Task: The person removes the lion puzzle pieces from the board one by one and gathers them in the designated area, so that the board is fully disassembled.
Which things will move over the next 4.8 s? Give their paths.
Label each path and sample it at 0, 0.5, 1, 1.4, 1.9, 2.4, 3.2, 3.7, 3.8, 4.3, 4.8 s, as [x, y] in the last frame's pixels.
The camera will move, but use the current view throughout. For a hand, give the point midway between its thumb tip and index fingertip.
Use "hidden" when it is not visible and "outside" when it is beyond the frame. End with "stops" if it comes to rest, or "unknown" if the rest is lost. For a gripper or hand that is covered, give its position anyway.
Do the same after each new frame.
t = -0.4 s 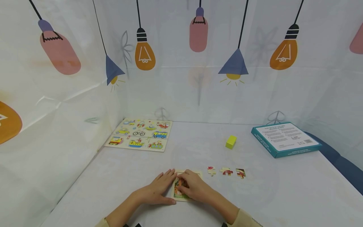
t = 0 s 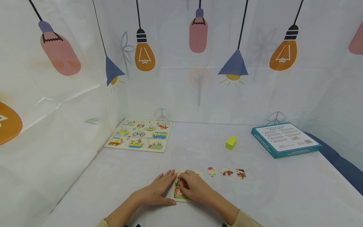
green and orange puzzle piece with mane edge: [179, 183] [183, 180] [192, 178] [201, 177] [210, 179] [215, 181] [213, 183] stops
right hand: [179, 186] [181, 180] [189, 179] [200, 180] [209, 182] [214, 185] [214, 187] [213, 187] [213, 187] [210, 187] [201, 194]

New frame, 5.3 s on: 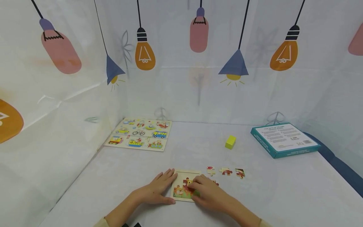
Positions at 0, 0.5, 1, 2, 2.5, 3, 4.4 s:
right hand: [190, 196] [186, 190] [183, 188] [183, 189] [186, 187] [187, 186] [183, 188]

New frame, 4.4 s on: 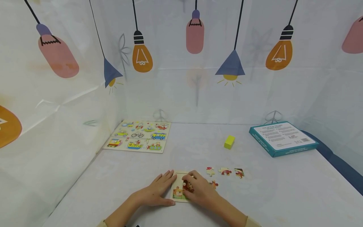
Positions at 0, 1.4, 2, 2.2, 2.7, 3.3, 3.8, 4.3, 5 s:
puzzle piece with left half of lion face: [188, 185] [187, 185] [188, 185] [188, 184] [196, 182] [213, 181] [223, 181] [226, 183] [227, 184]
right hand: [182, 189] [183, 190] [182, 190] [182, 188] [193, 186] [212, 186] [221, 184] [225, 188] [225, 189]

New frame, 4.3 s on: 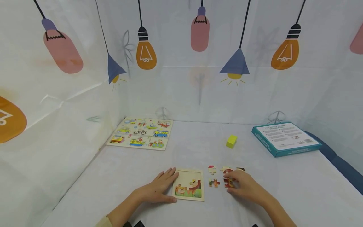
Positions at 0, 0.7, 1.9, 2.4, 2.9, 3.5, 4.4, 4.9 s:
right hand: [227, 187] [227, 187] [197, 190] [194, 190] [196, 191] [197, 187] stops

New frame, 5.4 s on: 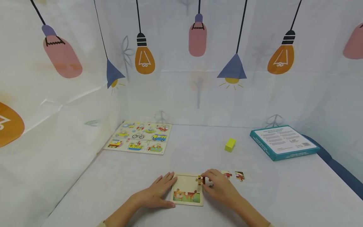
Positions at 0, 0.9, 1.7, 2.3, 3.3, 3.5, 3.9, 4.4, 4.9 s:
puzzle piece with right half of lion face: [201, 181] [224, 181] [238, 186] [243, 188] stops
right hand: [202, 184] [225, 184] [241, 190] [246, 193] [233, 192] [226, 195] [211, 196] [193, 194] [179, 197]

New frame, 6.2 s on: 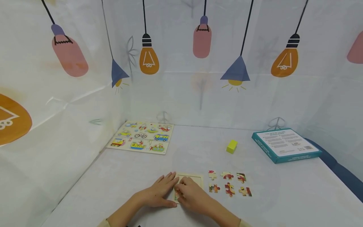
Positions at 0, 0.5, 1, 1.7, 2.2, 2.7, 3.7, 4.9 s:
corner puzzle piece with lion cub: [178, 195] [177, 195] [178, 195] [179, 194] [178, 194] [178, 196] [185, 194] [209, 194]
right hand: [176, 196] [175, 198] [176, 198] [177, 197] [175, 197] [175, 199] [183, 193] [208, 199]

